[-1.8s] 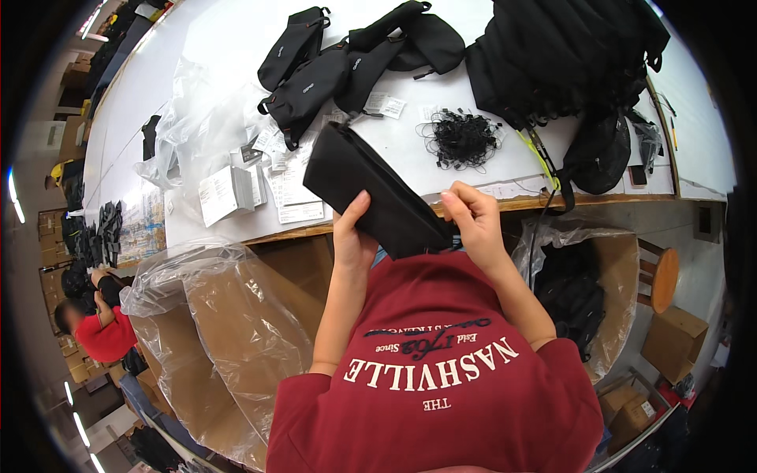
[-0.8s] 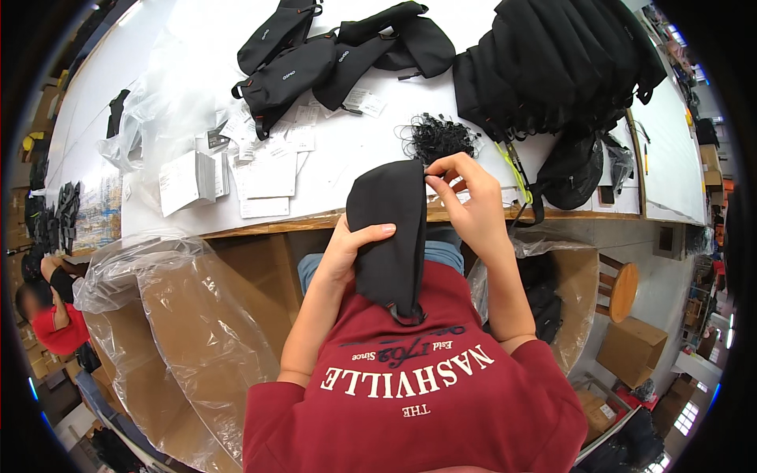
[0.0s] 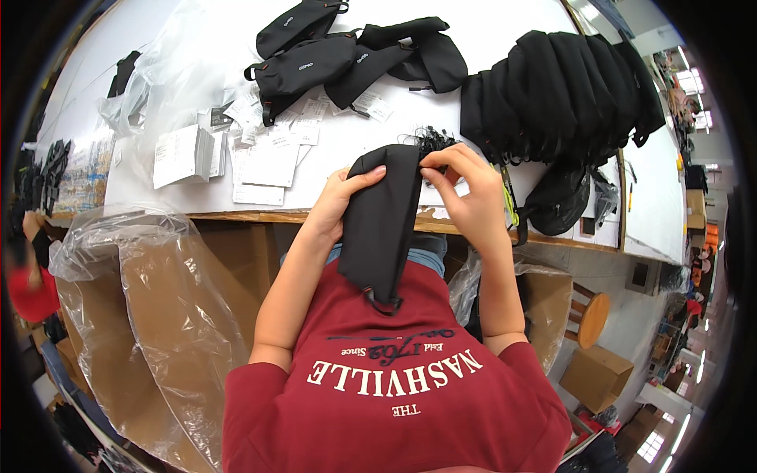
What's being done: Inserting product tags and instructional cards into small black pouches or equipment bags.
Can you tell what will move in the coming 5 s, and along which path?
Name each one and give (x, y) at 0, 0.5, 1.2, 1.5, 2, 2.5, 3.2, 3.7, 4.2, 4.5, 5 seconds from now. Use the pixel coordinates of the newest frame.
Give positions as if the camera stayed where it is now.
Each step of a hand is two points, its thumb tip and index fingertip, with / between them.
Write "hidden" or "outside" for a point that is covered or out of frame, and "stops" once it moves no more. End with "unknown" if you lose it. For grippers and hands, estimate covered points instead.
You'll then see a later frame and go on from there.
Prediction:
black zip pouch: (381, 222) (369, 246) (332, 204) (349, 202) (377, 211) (378, 220) (402, 230) (631, 171) (663, 170) (610, 142) hidden
left hand: (380, 171)/(387, 173) (367, 195)/(375, 165) (307, 110)/(328, 118) (302, 126)/(316, 129) (341, 249)/(310, 147) (345, 198)/(344, 183) (350, 224)/(350, 213) (336, 208)/(346, 203) (336, 200)/(343, 210) (331, 198)/(340, 208) (344, 197)/(354, 209)
right hand: (426, 176)/(428, 169) (411, 197)/(412, 190) (374, 279)/(373, 270) (385, 254)/(387, 221) (438, 205)/(414, 198) (421, 212)/(422, 184) (451, 216)/(453, 212) (649, 239)/(649, 227) (655, 186)/(665, 191) (605, 156)/(616, 137) (538, 187)/(546, 179)

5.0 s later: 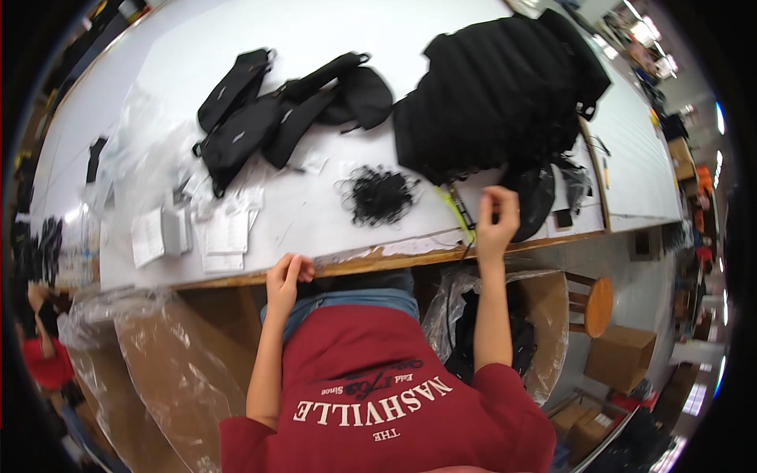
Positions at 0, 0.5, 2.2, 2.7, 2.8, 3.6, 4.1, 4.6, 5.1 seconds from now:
folded black and white tag card: hidden (224, 240) (230, 230) (218, 250) (227, 252) (283, 279) (282, 285) (297, 289) (307, 295)
black tag string: hidden hidden (306, 235) (333, 239) (330, 241) (301, 258) (302, 265) (310, 259) (301, 272)
left hand: (296, 257)/(308, 265) (296, 263)/(310, 268) (244, 232)/(210, 224) (231, 253)/(199, 240) (239, 258)/(205, 241) (295, 278)/(286, 270) (296, 280)/(285, 270) (293, 282)/(294, 275) (292, 272)/(296, 272)
right hand: (485, 197)/(491, 187) (405, 188)/(410, 186) (308, 242)/(311, 240) (339, 249)/(342, 248) (333, 251)/(336, 250) (301, 266)/(306, 258) (307, 269)/(310, 261) (311, 265)/(312, 256) (308, 276)/(311, 277)

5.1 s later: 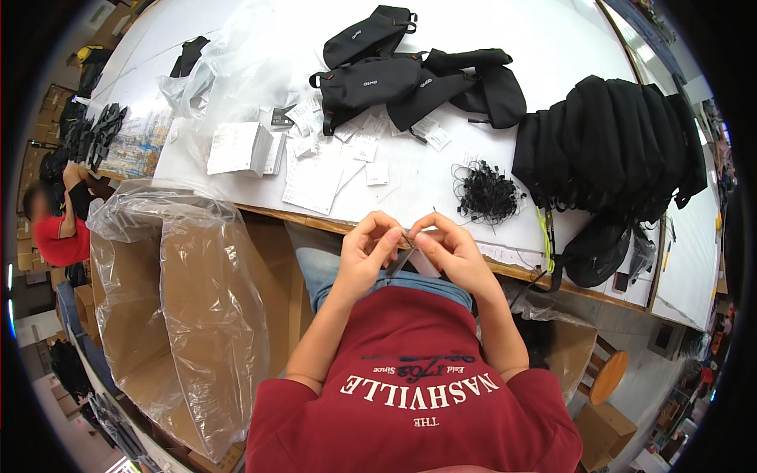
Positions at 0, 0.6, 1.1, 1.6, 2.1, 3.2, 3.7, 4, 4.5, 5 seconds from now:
black zip pouch: hidden (341, 115) (392, 165) (378, 208) (369, 212) (366, 218) (370, 201) (369, 218) (401, 243) (414, 242)
black zip pouch with orange tab: (369, 83) (369, 83) (376, 124) (385, 153) (385, 161) (383, 169) (444, 128) (433, 162) stops
folded black and white tag card: (408, 260) (412, 246) (427, 223) (416, 224) (414, 230) (418, 230) (415, 275) (440, 272) (392, 247) (422, 285)
black tag string: (407, 235) (423, 221) (438, 201) (406, 232) (406, 235) (409, 250) (417, 273) (422, 287) hidden hidden
left hand: (399, 232)/(400, 233) (346, 135)/(323, 124) (394, 186)/(391, 178) (396, 236)/(395, 229) (389, 235)/(389, 231) (403, 259)/(401, 255) (413, 275)/(412, 273) (413, 291)/(413, 285) (405, 313)/(407, 310) (390, 250)/(400, 239)
right hand: (414, 242)/(414, 244) (423, 239)/(418, 243) (431, 217)/(431, 216) (411, 239)/(410, 232) (432, 230)/(433, 225) (434, 186)/(433, 196) (478, 147)/(465, 155) (439, 200)/(435, 223) (420, 242)/(422, 239) (435, 241)/(440, 237)

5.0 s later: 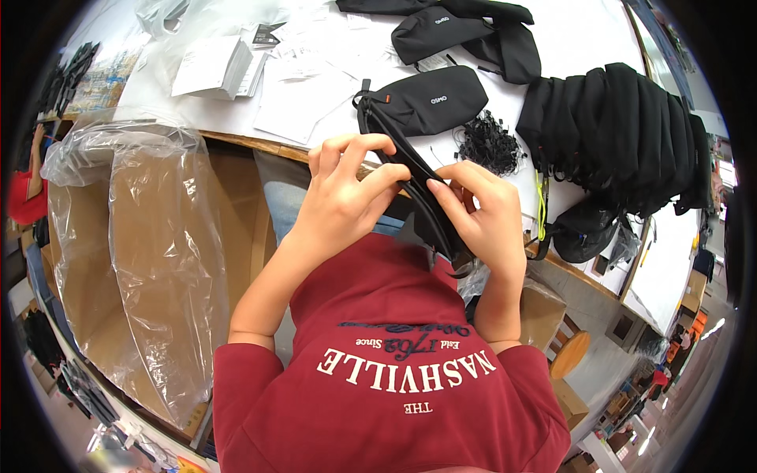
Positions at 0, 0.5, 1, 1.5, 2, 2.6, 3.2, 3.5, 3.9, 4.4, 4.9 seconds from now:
black zip pouch: (412, 183) (396, 192) (378, 207) (337, 223) (316, 219) (322, 205) (366, 221) (359, 210) (396, 225) (406, 222) (401, 228)
folded black and white tag card: (416, 234) (408, 237) (400, 239) (394, 241) (446, 225) (469, 195) (436, 154) (470, 143) hidden hidden hidden
left hand: (382, 189)/(396, 178) (378, 201)/(394, 189) (361, 242)/(374, 230) (320, 216)/(320, 202) (321, 239)/(324, 228) (313, 214)/(301, 208) (353, 243)/(343, 228) (333, 226)/(325, 212) (375, 225)/(383, 216) (391, 227)/(398, 217) (385, 238)/(386, 228)
right hand: (436, 185)/(443, 182) (426, 191)/(435, 186) (405, 173)/(410, 167) (390, 253)/(386, 226) (426, 245)/(426, 203) (465, 210)/(469, 198) (458, 148)/(439, 152) (481, 142)/(475, 134) (398, 209)/(408, 207) (422, 214)/(424, 210) (412, 236)/(417, 229)

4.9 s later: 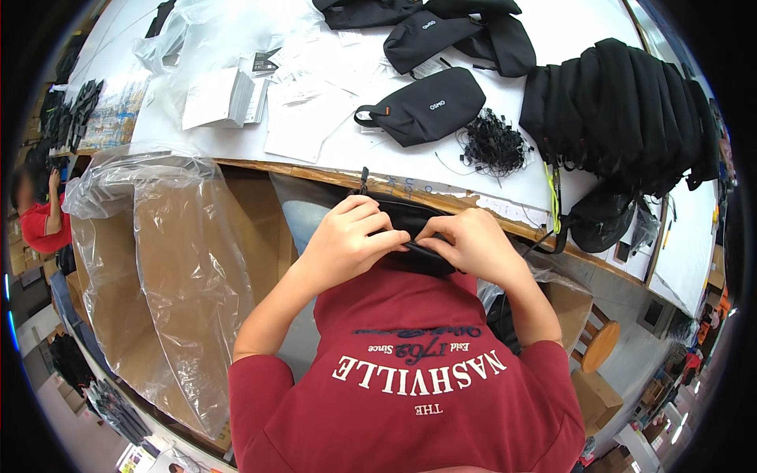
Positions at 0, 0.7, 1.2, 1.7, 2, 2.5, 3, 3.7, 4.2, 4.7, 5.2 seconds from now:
black zip pouch: (412, 236) (417, 197) (396, 143) (387, 144) (442, 195) (429, 197) (430, 211) (370, 182) (359, 177) (378, 165) (386, 208)
left hand: (397, 247)/(396, 238) (317, 82)/(316, 75) (379, 161)/(363, 126) (385, 148)/(380, 127) (441, 199)/(441, 168) (434, 188)/(436, 171) (427, 197)/(436, 182) (363, 139)/(382, 139) (343, 135)/(358, 130) (317, 179)/(321, 115) (347, 199)/(333, 162)
right hand: (423, 243)/(428, 236) (445, 232)/(449, 219) (421, 195)/(428, 178) (443, 175)/(440, 173) (493, 159)/(522, 123) (482, 163)/(486, 154) (487, 176)/(491, 169) (403, 240)/(401, 231) (405, 247)/(400, 238) (444, 189)/(425, 167) (465, 179)/(436, 174)

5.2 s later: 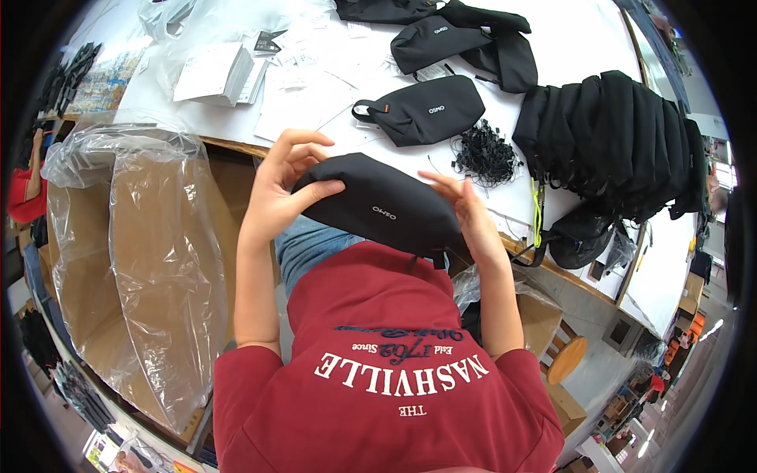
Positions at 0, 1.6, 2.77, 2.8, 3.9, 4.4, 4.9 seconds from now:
black zip pouch: (376, 203) (689, 177) hidden hidden hidden hidden hidden
folded black and white tag card: hidden hidden (289, 116) (289, 116) (290, 117) (396, 187) (395, 197)
black tag string: hidden hidden (430, 160) (429, 163) (602, 177) (429, 186) (423, 181)
left hand: (339, 189)/(330, 149) (345, 200)/(360, 212) (368, 200)/(368, 217) (369, 200)/(369, 217) (317, 131)/(266, 95) (391, 210)/(393, 153) (393, 204)/(390, 173)
right hand: (458, 183)/(427, 175) (672, 199)/(682, 198) (431, 173)/(440, 168) (429, 172)/(440, 168) (597, 179)/(597, 175) (429, 192)/(436, 190) (425, 190)/(434, 184)

